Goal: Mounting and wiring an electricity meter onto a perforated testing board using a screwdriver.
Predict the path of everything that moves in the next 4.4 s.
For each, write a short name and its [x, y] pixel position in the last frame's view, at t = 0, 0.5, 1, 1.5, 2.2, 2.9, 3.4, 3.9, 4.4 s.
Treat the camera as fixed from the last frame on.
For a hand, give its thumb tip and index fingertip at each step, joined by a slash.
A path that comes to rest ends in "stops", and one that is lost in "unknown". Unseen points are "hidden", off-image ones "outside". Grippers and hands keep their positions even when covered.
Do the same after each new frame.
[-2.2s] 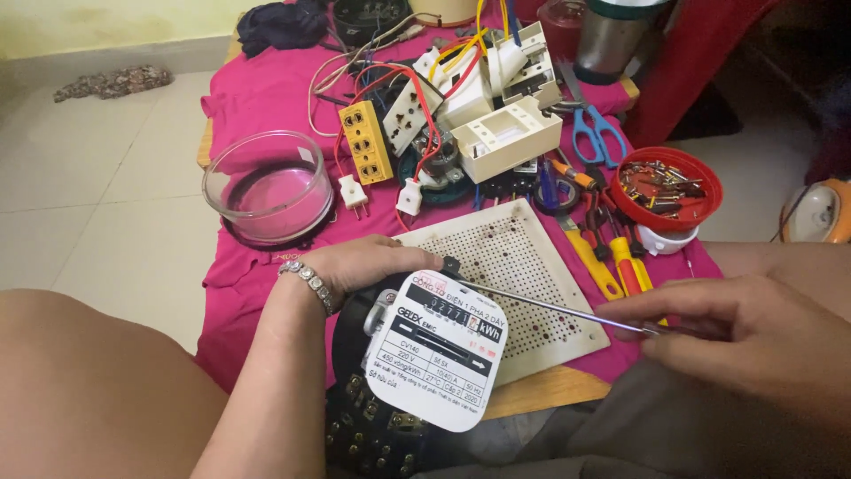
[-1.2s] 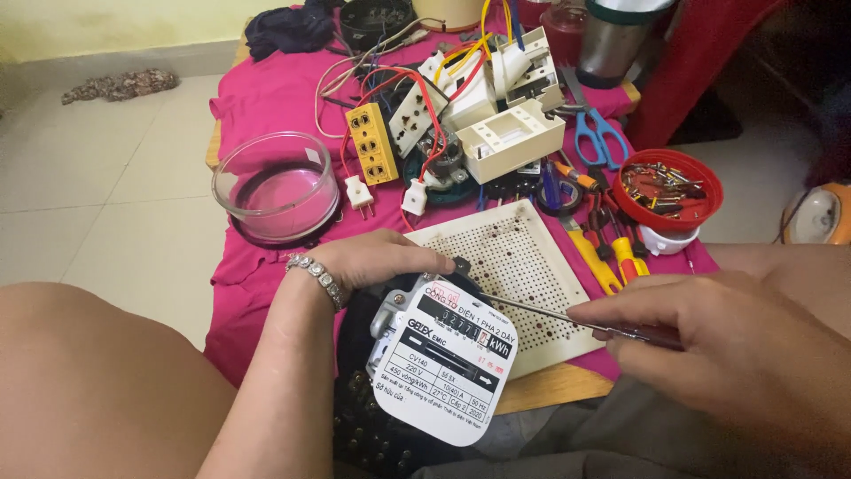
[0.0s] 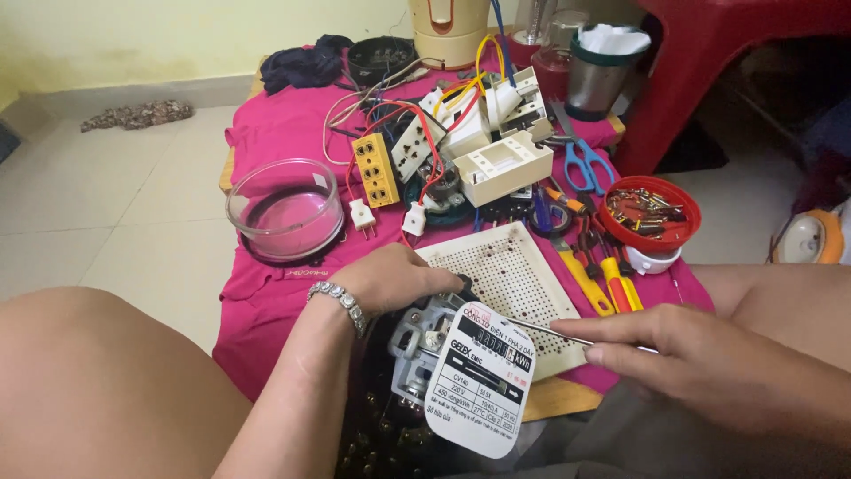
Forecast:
black electricity meter with white faceplate: [449, 379] [452, 383] [441, 387] [449, 400] [463, 406] [486, 428] [497, 436] stops
long screwdriver with dark red handle: [609, 347] [615, 352] [601, 335] [591, 344] [607, 354] [642, 382] [660, 403] stops
left hand: [453, 287]/[425, 299] [459, 288]/[430, 299] [445, 287]/[446, 304] [454, 306]/[455, 325] [475, 311]/[460, 333] [508, 337]/[477, 346] [529, 347]/[506, 344] [531, 349]/[495, 348] [531, 355]/[490, 355]
right hand: [601, 357]/[556, 340] [611, 339]/[566, 340] [636, 363]/[578, 334] [637, 373]/[584, 351] [650, 380]/[594, 360] [683, 415]/[637, 383] [703, 443]/[648, 407] [686, 450]/[640, 410] [674, 416]/[677, 457]

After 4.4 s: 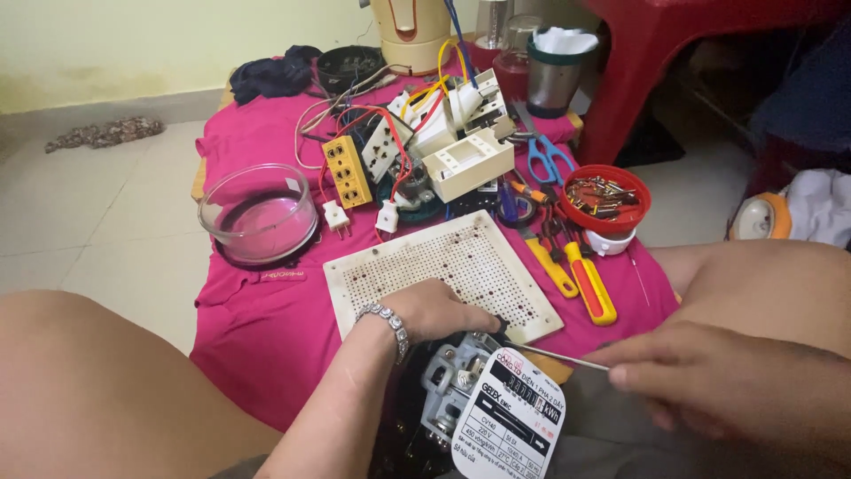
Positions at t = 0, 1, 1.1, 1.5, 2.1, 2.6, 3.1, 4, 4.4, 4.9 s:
black electricity meter with white faceplate: [473, 407] [479, 410] [478, 413] [484, 415] [439, 302] [432, 274] [423, 270] [410, 236] [407, 220] [428, 219]
long screwdriver with dark red handle: [614, 370] [612, 371] [611, 369] [622, 362] [581, 260] [525, 202] [508, 194] [439, 209] [410, 216] [440, 231]
left hand: [496, 327]/[461, 334] [492, 329]/[454, 337] [491, 331]/[453, 340] [499, 335]/[457, 341] [401, 212]/[409, 227] [389, 191]/[398, 195] [374, 191]/[387, 203] [334, 216]/[354, 222] [346, 221]/[348, 217] [382, 233]/[358, 225]
right hand: [626, 376]/[631, 413] [618, 371]/[593, 382] [611, 358]/[615, 395] [624, 346]/[582, 330] [612, 273]/[587, 256] [543, 213]/[513, 217] [525, 199]/[499, 209] [466, 176]/[451, 176] [430, 243]/[420, 212] [443, 266]/[444, 257]

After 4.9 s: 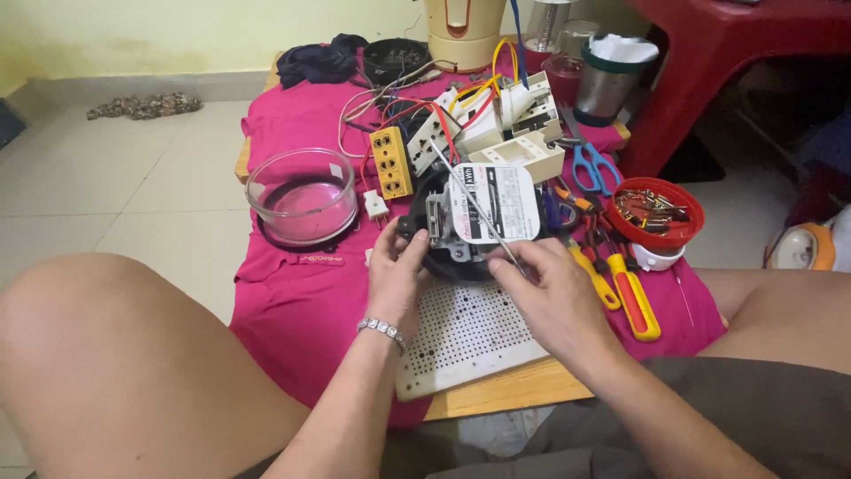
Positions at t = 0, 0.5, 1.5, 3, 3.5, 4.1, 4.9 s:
black electricity meter with white faceplate: [479, 220] [491, 218] [491, 222] [507, 234] [515, 238] [514, 240] [505, 231]
long screwdriver with dark red handle: [495, 233] [548, 208] [526, 329] [516, 314] [512, 310] [507, 307] [489, 291]
left hand: [429, 229]/[401, 218] [437, 234]/[411, 209] [444, 265]/[436, 222] [452, 275]/[438, 220] [456, 278]/[446, 218] [454, 275]/[439, 219] [446, 268]/[439, 216]
right hand: [496, 268]/[494, 259] [514, 241]/[525, 270] [544, 363]/[539, 337] [537, 331]/[512, 299] [531, 330]/[507, 308] [534, 308]/[504, 305] [516, 325]/[501, 300]

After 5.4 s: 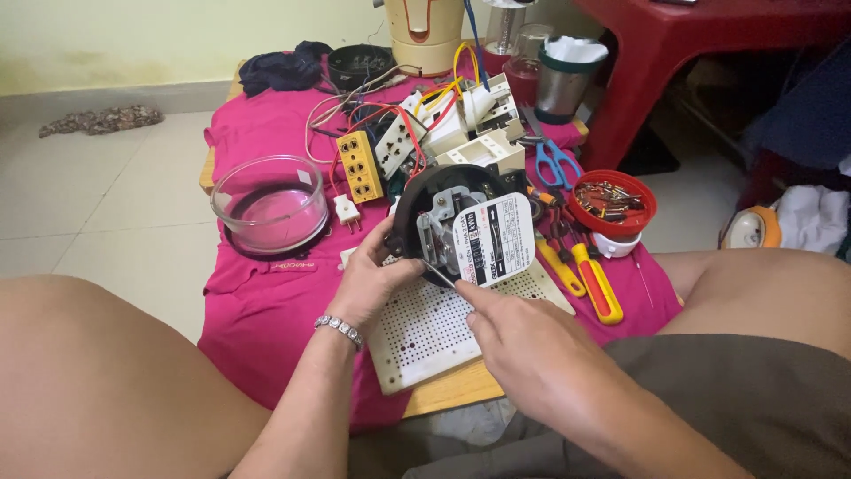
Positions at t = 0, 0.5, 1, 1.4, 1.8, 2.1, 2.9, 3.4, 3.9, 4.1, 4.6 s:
black electricity meter with white faceplate: [472, 230] [471, 232] [471, 231] [461, 231] [448, 229] [433, 230] [458, 257] [420, 253] [414, 263] [409, 266] [424, 283]
long screwdriver with dark red handle: [455, 286] [461, 300] [539, 270] [588, 251] [553, 258] stops
white perforated board: [445, 313] [445, 313] [445, 313] [445, 313] [445, 313] [445, 313] [407, 325] [398, 329] [389, 334] [490, 259] [473, 233]
left hand: [415, 270]/[404, 219] [413, 269]/[401, 216] [412, 261]/[405, 221] [410, 247]/[397, 218] [390, 229]/[384, 217] [369, 217]/[368, 208] [382, 223]/[391, 230] [352, 231]/[361, 224] [366, 227]/[367, 244] [372, 233]/[376, 250] [377, 234]/[383, 254]
right hand: [480, 318]/[465, 294] [475, 315]/[456, 292] [525, 302]/[505, 257] [599, 280]/[593, 271] [564, 289]/[567, 266] [545, 251]/[547, 240] [481, 250]/[473, 263] [457, 246]/[441, 258] [447, 251]/[432, 273] [446, 267]/[428, 279] [459, 273]/[466, 254]

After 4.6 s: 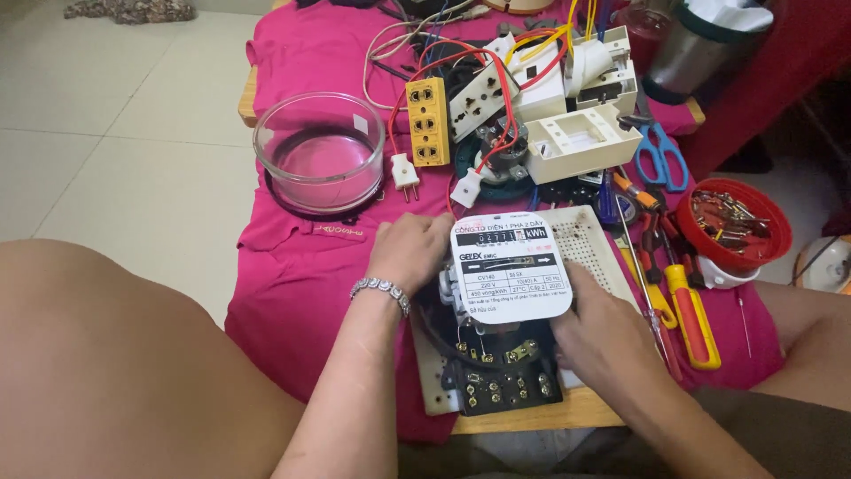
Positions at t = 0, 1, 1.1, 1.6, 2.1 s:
black electricity meter with white faceplate: [499, 295] [505, 292] [504, 292] [501, 277] [500, 289]
white perforated board: [580, 253] [579, 242] [578, 242] [577, 234] [583, 254]
left hand: [447, 221]/[447, 243] [415, 229]/[427, 216] [415, 227]/[428, 216] [416, 227]/[429, 217] [420, 228]/[422, 232]
right hand: [550, 298]/[554, 268] [554, 293]/[542, 272] [547, 281]/[543, 258] [545, 272]/[542, 258] [547, 288]/[546, 281]

